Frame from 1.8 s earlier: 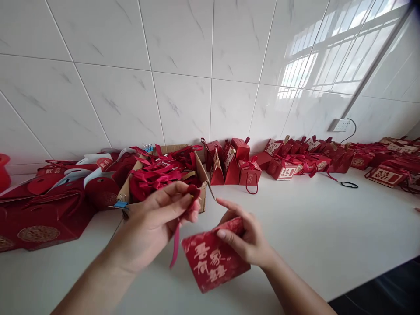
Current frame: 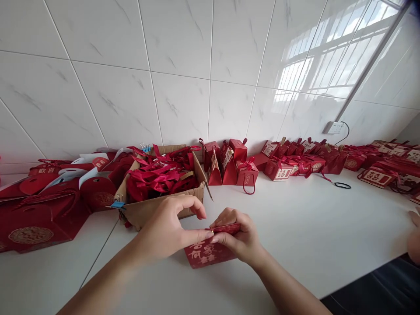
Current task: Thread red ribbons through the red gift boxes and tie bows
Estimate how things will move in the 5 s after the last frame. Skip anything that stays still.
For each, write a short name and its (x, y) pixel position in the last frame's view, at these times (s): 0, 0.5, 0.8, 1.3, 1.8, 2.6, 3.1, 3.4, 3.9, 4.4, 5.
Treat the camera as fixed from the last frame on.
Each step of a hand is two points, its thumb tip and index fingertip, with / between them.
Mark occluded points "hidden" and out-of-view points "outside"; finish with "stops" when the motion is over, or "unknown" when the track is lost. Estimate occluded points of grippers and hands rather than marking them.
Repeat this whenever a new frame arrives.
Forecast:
red gift box with gold characters: (210, 249) (219, 230) (209, 246) (206, 252) (209, 249) (210, 249) (209, 249) (208, 249) (209, 247) (203, 228) (209, 228)
short red strap with flower-shaped end: (207, 230) (188, 210) (193, 215) (196, 229) (198, 232) (197, 229) (197, 229) (196, 229) (195, 233) (191, 244) (200, 231)
left hand: (214, 230)/(204, 220) (186, 216)/(184, 215) (183, 208)/(185, 201) (189, 220)/(209, 214) (199, 221)/(209, 221) (201, 227)/(212, 232) (197, 230)/(213, 235) (196, 230)/(208, 236) (196, 235)/(210, 241) (191, 261)/(212, 232) (206, 234)/(219, 228)
right hand: (210, 239)/(222, 234) (226, 213)/(237, 213) (213, 237)/(224, 233) (210, 245)/(219, 240) (212, 242)/(221, 238) (213, 239)/(220, 237) (213, 240)/(220, 237) (212, 241)/(219, 237) (212, 242)/(216, 239) (217, 240)/(212, 243) (218, 228)/(217, 230)

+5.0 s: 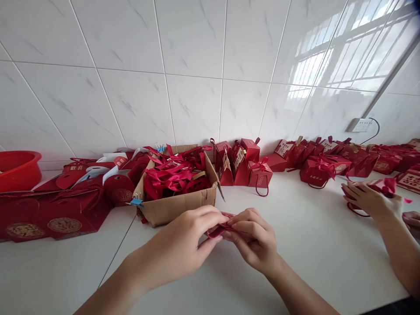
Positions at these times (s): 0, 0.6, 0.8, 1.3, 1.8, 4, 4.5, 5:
red gift box with gold characters: (224, 228) (228, 238) (225, 245) (223, 249) (223, 249) (245, 183) (245, 184) (242, 182)
short red strap with flower-shaped end: (215, 231) (224, 228) (222, 226) (222, 224) hidden hidden hidden hidden
left hand: (221, 235)/(234, 229) (216, 218)/(225, 228) (214, 218)/(223, 228) (213, 216)/(218, 227) (214, 219)/(220, 223) unknown
right hand: (233, 229)/(232, 232) (227, 228)/(233, 229) (224, 229)/(225, 219) (220, 229)/(217, 225) (221, 229)/(220, 229) (246, 189)/(253, 181) (245, 194)/(251, 190) (249, 195)/(255, 192)

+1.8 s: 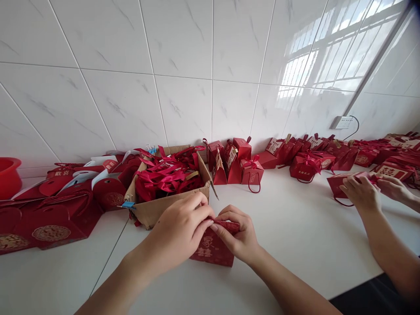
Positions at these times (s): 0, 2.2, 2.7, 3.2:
red gift box with gold characters: (215, 245) (237, 181) stops
right hand: (214, 226)/(213, 226) (239, 187)/(245, 179) (238, 192)/(244, 188) (242, 193)/(248, 189)

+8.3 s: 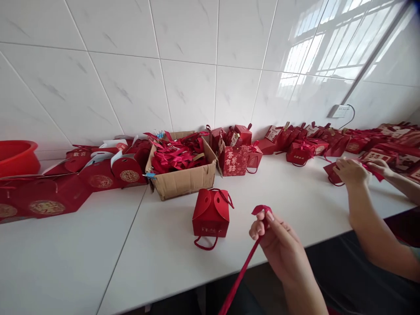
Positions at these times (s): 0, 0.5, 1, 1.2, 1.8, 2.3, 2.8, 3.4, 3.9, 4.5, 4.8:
red gift box with rope handles: (211, 214) (211, 214) (211, 214) (212, 213) (212, 223) (217, 223) (215, 226) (211, 225) (211, 225) (207, 228) (207, 227)
long red satin ribbon: (245, 265) (248, 257) (274, 259) (266, 255) (260, 238) (256, 238) (253, 242) (234, 221) (230, 206) (221, 215) (227, 233)
right hand: (268, 214)/(259, 220) (288, 203)/(278, 201) (271, 222)/(262, 230) (264, 232)/(265, 252) (247, 213)/(253, 237) (237, 210)/(249, 233) (227, 208)/(241, 228) (216, 177)/(218, 190) (270, 123)/(262, 140) (247, 168)/(247, 175) (217, 198)/(224, 207)

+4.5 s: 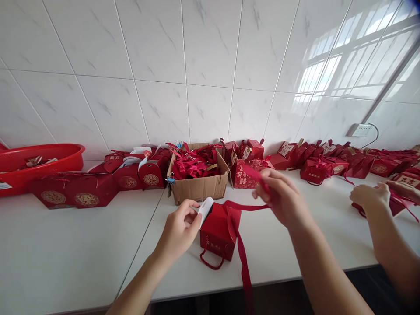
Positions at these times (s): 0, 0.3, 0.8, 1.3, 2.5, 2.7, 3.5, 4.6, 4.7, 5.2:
long red satin ribbon: (233, 219) (238, 237) (241, 242) (241, 240) (218, 215) (218, 216) (207, 219) (215, 219) stops
left hand: (203, 214)/(201, 210) (200, 212)/(200, 209) (202, 213)/(203, 209) (202, 214)/(208, 214) (153, 230)/(146, 238) unknown
right hand: (258, 178)/(258, 185) (230, 203)/(235, 213) (216, 202)/(219, 211) (211, 207)/(213, 214) (263, 232)/(261, 235) (269, 224)/(267, 230) (273, 218)/(266, 217) (231, 218)/(231, 209) (230, 214)/(227, 213) (234, 212)/(231, 221)

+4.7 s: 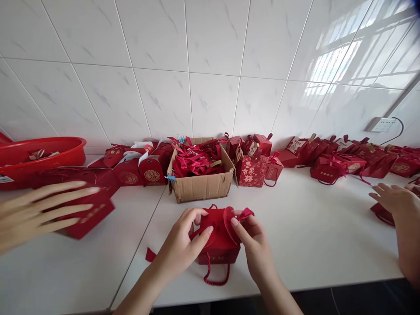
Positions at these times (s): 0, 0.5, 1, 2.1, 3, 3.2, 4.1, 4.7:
long red satin ribbon: (219, 221) (218, 223) (218, 226) (217, 223) (219, 220) (219, 220) (218, 224) (217, 236)
left hand: (209, 227)/(208, 218) (212, 227)/(208, 219) (212, 229)/(204, 218) (177, 226)/(187, 241) (171, 217)/(176, 210) (165, 219)/(170, 214) (160, 185)/(165, 183) (199, 141)/(206, 142)
right hand: (235, 218)/(231, 216) (239, 216)/(236, 226) (229, 226)/(236, 224) (263, 220)/(263, 208) (255, 214)/(263, 216) (258, 212)/(262, 219) (276, 186)/(282, 192) (256, 177)/(258, 168)

